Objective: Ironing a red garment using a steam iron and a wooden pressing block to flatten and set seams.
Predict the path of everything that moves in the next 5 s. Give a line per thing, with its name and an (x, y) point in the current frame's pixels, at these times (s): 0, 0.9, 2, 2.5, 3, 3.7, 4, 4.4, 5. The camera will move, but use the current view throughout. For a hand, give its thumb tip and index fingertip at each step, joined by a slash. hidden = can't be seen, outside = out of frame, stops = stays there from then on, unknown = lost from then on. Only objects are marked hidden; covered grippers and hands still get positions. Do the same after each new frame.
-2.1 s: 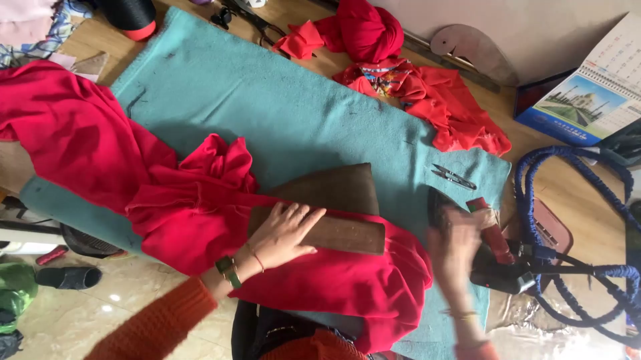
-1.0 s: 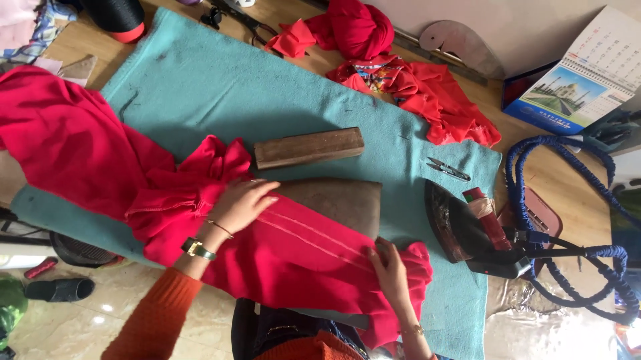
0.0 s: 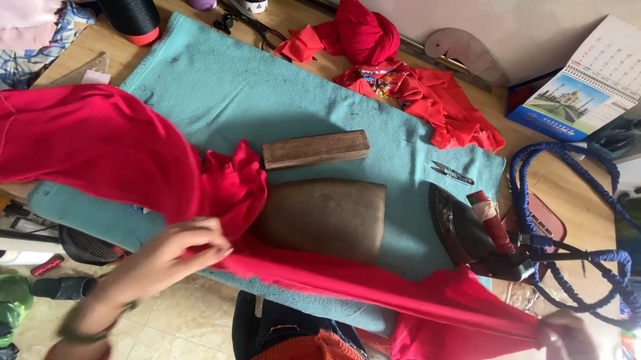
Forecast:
red garment: (215, 205) (245, 209) (240, 206) (240, 206) (240, 206) (240, 206) (240, 206) (240, 206) (248, 199)
black steam iron with red handle: (476, 235) (476, 235) (478, 232) (441, 264) (384, 261) (349, 249) (336, 238) (342, 242) (393, 271)
left hand: (226, 254)/(225, 264) (313, 186)/(303, 166) (333, 255)/(335, 222) (332, 256)/(331, 226) (303, 240)/(303, 211) (274, 204)/(271, 188) (268, 202)/(270, 187) (266, 201)/(270, 187) (259, 193)/(262, 186)
right hand: (546, 328)/(546, 319) (449, 256)/(450, 246) (464, 207)/(478, 191) (451, 260)/(445, 241) (375, 263)/(391, 236) (334, 243)/(352, 223) (317, 228)/(337, 210) (324, 234)/(344, 215) (390, 267)/(406, 251)

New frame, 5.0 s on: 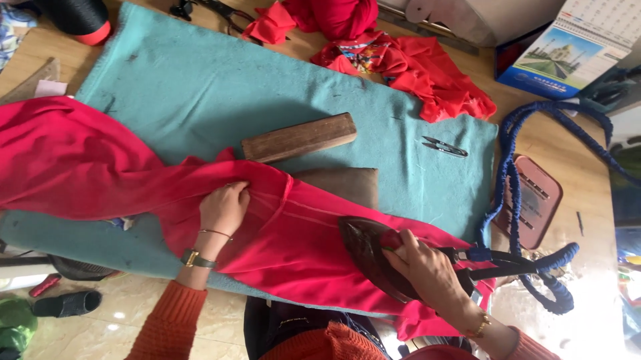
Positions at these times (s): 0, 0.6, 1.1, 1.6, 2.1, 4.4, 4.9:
red garment: (230, 205) (281, 214) (281, 214) (281, 214) (281, 214) (245, 218) (258, 222)
wooden pressing block: (299, 137) (302, 136) (295, 116) (348, 233) (344, 204) (320, 133) (320, 133)
black steam iron with red handle: (391, 260) (472, 261) (453, 189) (451, 189) (458, 192) stops
left hand: (244, 194)/(247, 185) (299, 152)/(292, 123) (303, 138)/(294, 98) (342, 254)/(358, 217) (342, 226)/(357, 187) (98, 131)/(111, 128) (193, 202)/(193, 188)
right hand: (387, 256)/(402, 237) (470, 232)/(473, 229) (441, 161)/(451, 155) (443, 163)/(453, 149) (444, 241)/(455, 216) (414, 289)/(409, 280) (385, 218)/(384, 209)

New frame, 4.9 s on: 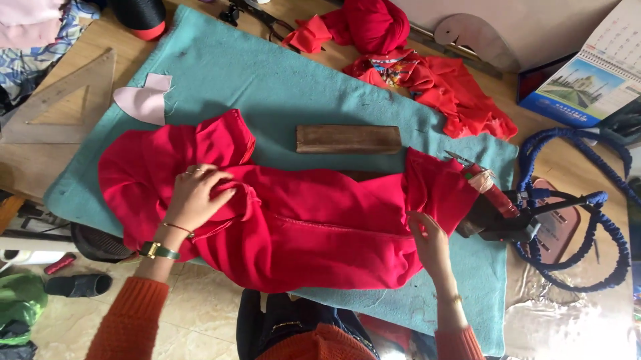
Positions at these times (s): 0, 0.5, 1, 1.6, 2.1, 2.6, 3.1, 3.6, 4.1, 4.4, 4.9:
red garment: (285, 215) (284, 216) (266, 222) (297, 232) (300, 229) (298, 230) (292, 231) (288, 224) stops
black steam iron with red handle: (486, 208) (486, 208) (486, 208) (486, 208) (486, 208) (486, 208) (486, 208) (486, 208) (482, 200) (480, 201) (441, 257)
left hand: (229, 190)/(230, 177) (242, 199)/(240, 188) (216, 184)/(220, 183) (299, 174)/(294, 167) (334, 169)/(326, 167) (319, 192)/(320, 186) (330, 210)/(327, 202) (347, 225)/(340, 210) (392, 269)/(391, 235) (370, 249)/(359, 216) (335, 223)/(326, 193)
right hand: (407, 223)/(406, 215) (417, 237)/(415, 229) (477, 291)/(465, 280) (534, 281)/(533, 279) (537, 267)/(528, 273) (438, 250)/(437, 242) (344, 225)/(344, 206) (403, 268)/(412, 258) (470, 205)/(493, 183) (466, 185)/(476, 174) (444, 259)/(449, 233)

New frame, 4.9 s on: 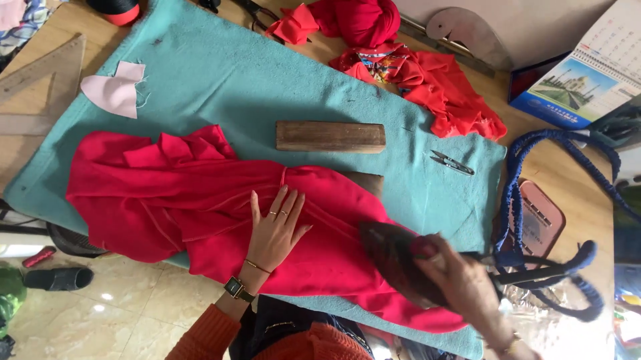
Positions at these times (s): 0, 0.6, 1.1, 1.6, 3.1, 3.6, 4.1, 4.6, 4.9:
wooden pressing block: (330, 136) (330, 136) (330, 136) (330, 136) (330, 136) (329, 135) (321, 128) (342, 225) (342, 227)
black steam iron with red handle: (416, 266) (349, 243) (339, 233) (321, 218) (400, 280) (477, 282) (447, 197) (448, 194) (454, 196)
left hand: (311, 226)/(302, 195) (267, 208)/(272, 184) (246, 195)/(263, 178) (244, 194)/(262, 178) (245, 187)/(259, 176) (324, 156)/(327, 120) (319, 150)/(325, 111) (331, 247)/(355, 215) (333, 246)/(356, 212)
right hand: (421, 266)/(427, 238) (332, 238)/(355, 219) (318, 223)/(339, 205) (300, 208)/(323, 191) (399, 284)/(416, 259) (478, 251)/(481, 245) (442, 168)/(454, 165) (444, 170)/(460, 157) (433, 204)/(451, 182)

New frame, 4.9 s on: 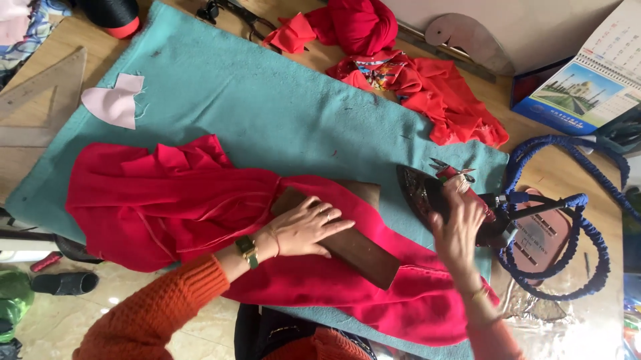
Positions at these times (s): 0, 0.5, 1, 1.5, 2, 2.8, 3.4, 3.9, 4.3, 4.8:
red garment: (265, 230) (265, 230) (265, 230) (249, 230) (227, 234) (252, 245) (257, 233) stops
wooden pressing block: (335, 238) (332, 146) stops
left hand: (328, 256)/(351, 222) (337, 160)/(343, 130) (355, 197)/(353, 185) (239, 192)/(243, 182) (138, 201)/(144, 196) (203, 184)/(207, 192) (269, 164)/(267, 151) (263, 197)/(271, 176) (267, 201)/(268, 173) (271, 227)/(267, 201)
right hand: (430, 214)/(448, 192) (441, 280)/(449, 266) (433, 268)/(438, 254) (387, 261)/(387, 252) (490, 301)/(500, 307) (507, 297)/(500, 298) (453, 263)/(454, 261) (366, 273)/(380, 239) (408, 257)/(413, 221) (437, 191)/(453, 162)

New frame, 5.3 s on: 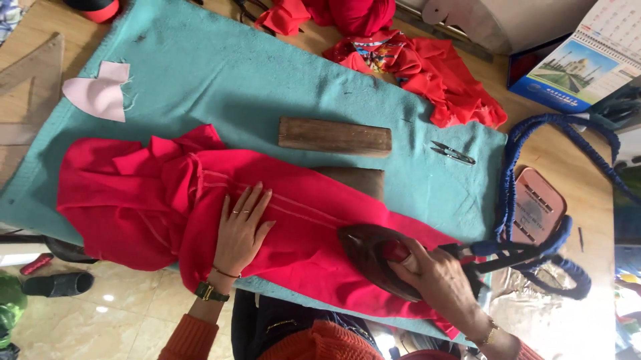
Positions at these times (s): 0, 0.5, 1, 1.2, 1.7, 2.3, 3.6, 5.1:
wooden pressing block: (335, 136) (335, 136) (335, 136) (335, 136) (335, 136) (335, 136) (341, 206) (330, 136)
black steam iron with red handle: (391, 263) (325, 228) (374, 253) (367, 251) (325, 239) (379, 296) (441, 187) (441, 186)
left hand: (273, 220)/(270, 191) (245, 208)/(252, 187) (244, 205)/(249, 185) (241, 205)/(248, 186) (230, 196)/(246, 185) (243, 195)/(248, 181) (332, 225)/(350, 180) (334, 189)/(333, 187)
right hand: (393, 265)/(405, 239) (309, 221)/(328, 196) (364, 251)/(385, 231) (357, 249)/(379, 228) (307, 242)/(325, 212) (368, 315)/(388, 293) (437, 157)/(452, 154) (473, 259)/(482, 250)

